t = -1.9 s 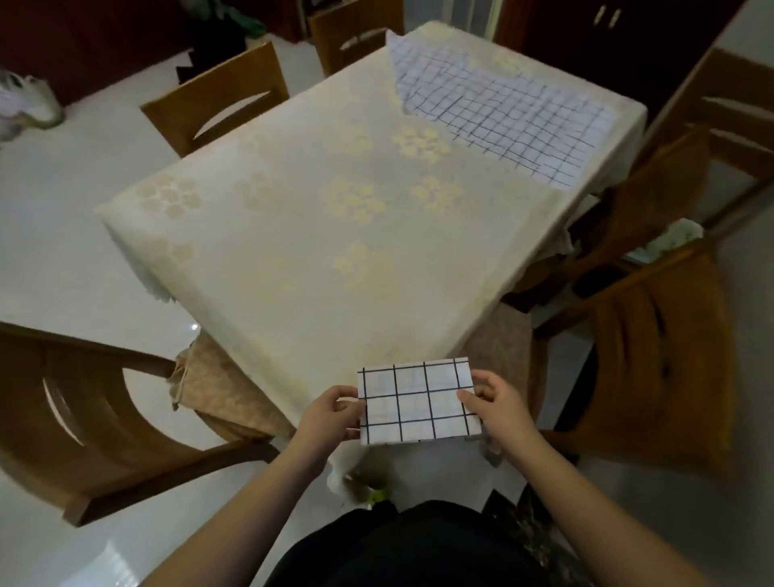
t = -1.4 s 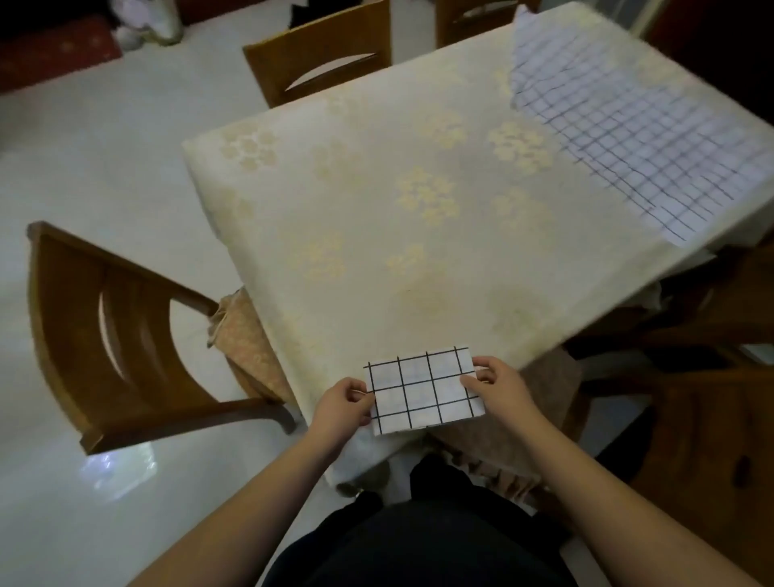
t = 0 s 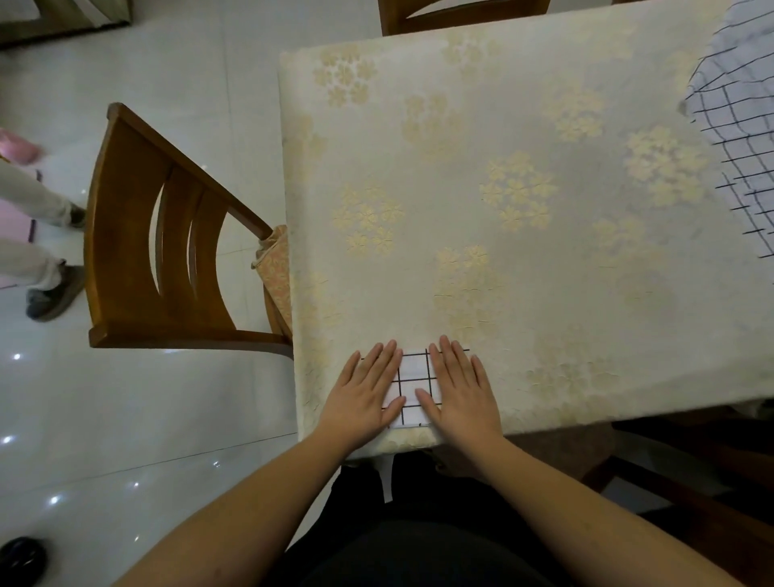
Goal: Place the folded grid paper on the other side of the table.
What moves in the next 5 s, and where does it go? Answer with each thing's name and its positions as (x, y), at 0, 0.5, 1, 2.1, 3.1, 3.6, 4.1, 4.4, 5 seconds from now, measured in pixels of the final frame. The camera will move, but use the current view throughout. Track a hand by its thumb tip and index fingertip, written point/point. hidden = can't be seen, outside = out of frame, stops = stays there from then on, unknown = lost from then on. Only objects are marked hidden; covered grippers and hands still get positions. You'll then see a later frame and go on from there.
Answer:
left hand: (400, 395)/(392, 352) (386, 390)/(379, 340) (353, 388)/(353, 368) outside outside/(2, 492) outside outside outside outside
right hand: (422, 389)/(439, 350) (452, 382)/(461, 344) (420, 370)/(422, 371) outside/(137, 564) (43, 502)/(52, 449) outside outside outside outside/(9, 128)

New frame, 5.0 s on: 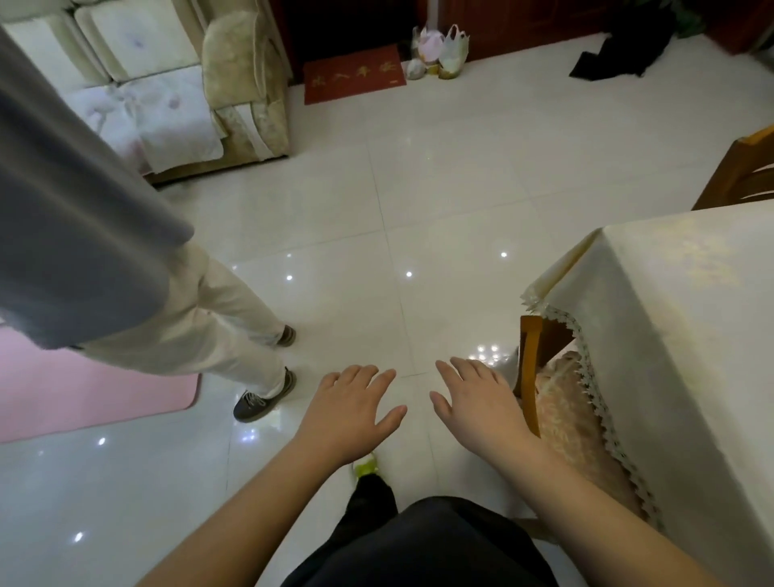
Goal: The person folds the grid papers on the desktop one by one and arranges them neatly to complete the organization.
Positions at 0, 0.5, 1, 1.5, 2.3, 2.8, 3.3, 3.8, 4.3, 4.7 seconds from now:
left hand: (403, 405)/(394, 364) (383, 271)/(388, 254) (411, 197)/(420, 193) (481, 125)/(485, 127) (538, 32)/(547, 45) outside/(667, 3) outside outside outside outside
right hand: (431, 385)/(438, 352) (411, 278)/(425, 263) (433, 212)/(448, 204) (494, 144)/(509, 136) (558, 50)/(578, 44) (673, 13)/(698, 12) outside outside outside outside

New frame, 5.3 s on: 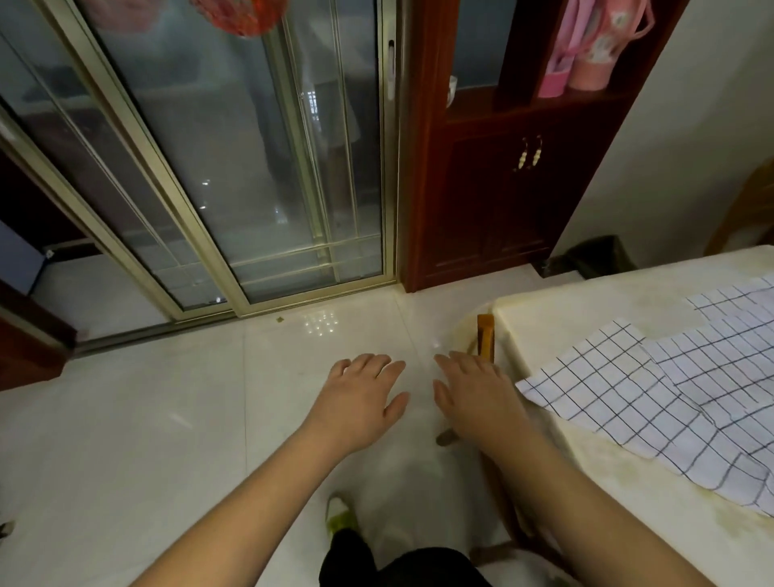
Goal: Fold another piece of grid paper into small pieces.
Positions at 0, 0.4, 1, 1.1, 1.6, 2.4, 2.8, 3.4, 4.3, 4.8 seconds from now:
left hand: (406, 388)/(403, 353) (351, 291)/(356, 273) (406, 219)/(411, 207) (419, 207)/(423, 201) (473, 187)/(477, 189) (529, 174)/(548, 173) (595, 188)/(610, 205) (658, 228)/(663, 247) (743, 268)/(772, 288) (739, 327)/outside
right hand: (433, 377)/(436, 348) (380, 292)/(389, 272) (426, 223)/(436, 213) (440, 214)/(449, 205) (483, 199)/(497, 195) (539, 187)/(560, 188) (605, 219)/(625, 230) (661, 246)/(681, 264) (725, 278)/(746, 299) (715, 323)/(736, 346)

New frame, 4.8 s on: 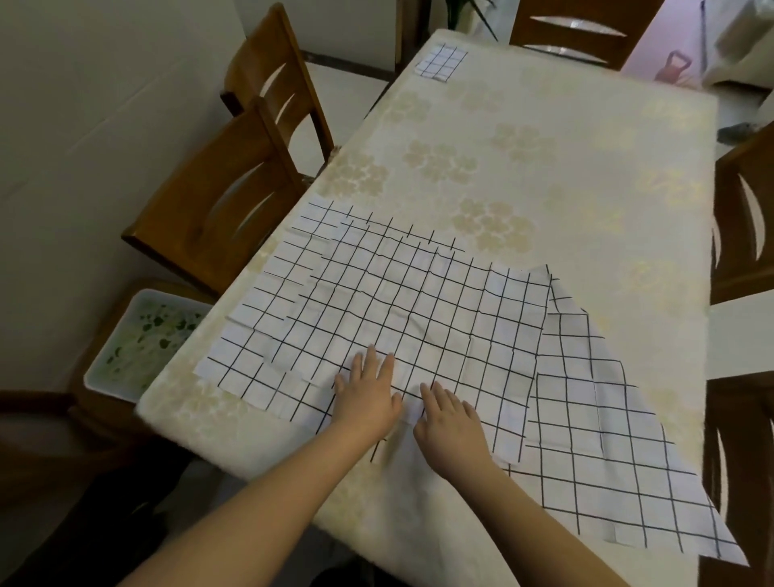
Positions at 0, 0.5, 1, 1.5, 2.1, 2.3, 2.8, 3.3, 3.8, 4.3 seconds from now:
white grid paper sheet: (417, 327) (409, 328) (430, 337) (450, 352) (451, 356) (452, 356) (442, 354) (435, 365) (461, 312) (425, 369)
left hand: (398, 389)/(387, 349) (396, 382)/(385, 340) (412, 384)/(397, 340) (399, 387)/(413, 345) (411, 380)/(401, 371) (404, 377)/(396, 375) (395, 349)/(385, 352) (362, 315)/(370, 311) (352, 216)/(352, 211) (317, 364)/(324, 364)
right hand: (422, 413)/(425, 380) (404, 436)/(414, 400) (432, 413)/(437, 381) (481, 382)/(487, 351) (462, 336)/(463, 328) (463, 335)/(464, 329) (470, 321)/(473, 320) (530, 364)/(538, 358) (626, 341)/(617, 316) (520, 489)/(496, 449)

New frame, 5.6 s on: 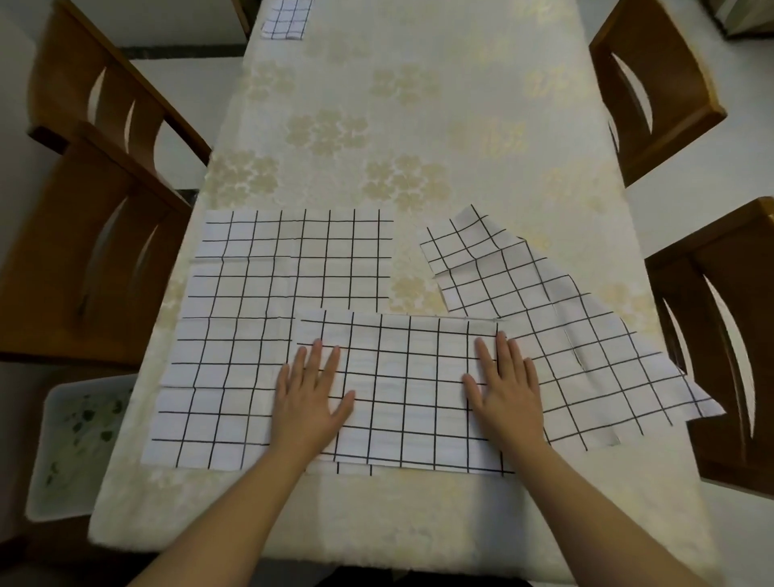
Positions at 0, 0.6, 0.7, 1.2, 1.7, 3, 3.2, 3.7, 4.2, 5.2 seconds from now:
white grid paper sheet: (399, 391) (399, 391) (399, 391) (393, 389) (396, 393) (441, 402) (444, 410) (444, 405) (452, 408) (462, 435)
left hand: (349, 390)/(331, 347) (279, 394)/(276, 382) (276, 406)/(269, 401) (284, 419)/(270, 420) (291, 416)/(288, 415) (480, 427)/(471, 430) (399, 395)/(397, 397) (388, 395)/(377, 390) (406, 379)/(394, 366) (414, 388)/(403, 385)
right hand: (470, 376)/(485, 339) (412, 425)/(416, 381) (400, 441)/(405, 394) (396, 440)/(400, 400) (389, 450)/(398, 402) (475, 471)/(475, 473) (514, 460)/(522, 447) (510, 397)/(513, 380) (503, 402)/(515, 388) (521, 376)/(521, 378)

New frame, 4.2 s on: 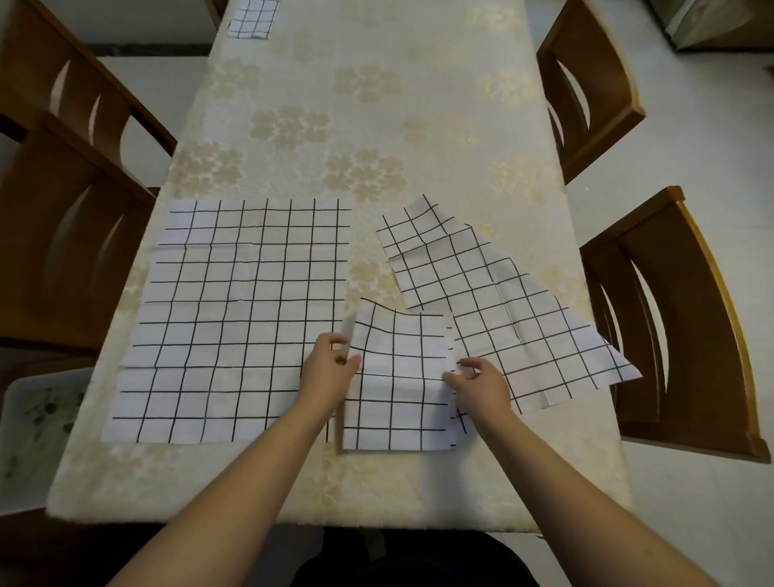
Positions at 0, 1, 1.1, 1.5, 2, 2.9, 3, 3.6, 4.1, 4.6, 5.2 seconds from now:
white grid paper sheet: (402, 379) (406, 399) (412, 399) (412, 386) (414, 376) (403, 361) (403, 361) (409, 359) (411, 358) (426, 348) (404, 360)
left hand: (358, 352)/(348, 340) (362, 357)/(354, 355) (357, 352)/(351, 355) (366, 336)/(360, 342) (359, 315)/(359, 320) (393, 362)/(384, 329) (392, 364)/(384, 329) (357, 309)/(348, 296) (365, 303)/(361, 297) (379, 342)/(376, 329) (358, 362)/(366, 351)
right hand: (447, 371)/(459, 360) (456, 342)/(456, 343) (464, 341)/(464, 342) (446, 348)/(447, 321) (411, 323)/(416, 324) (410, 359)/(420, 327) (415, 362)/(428, 328) (427, 311)/(425, 295) (412, 312)/(416, 304) (435, 318)/(444, 322) (442, 341)/(436, 343)

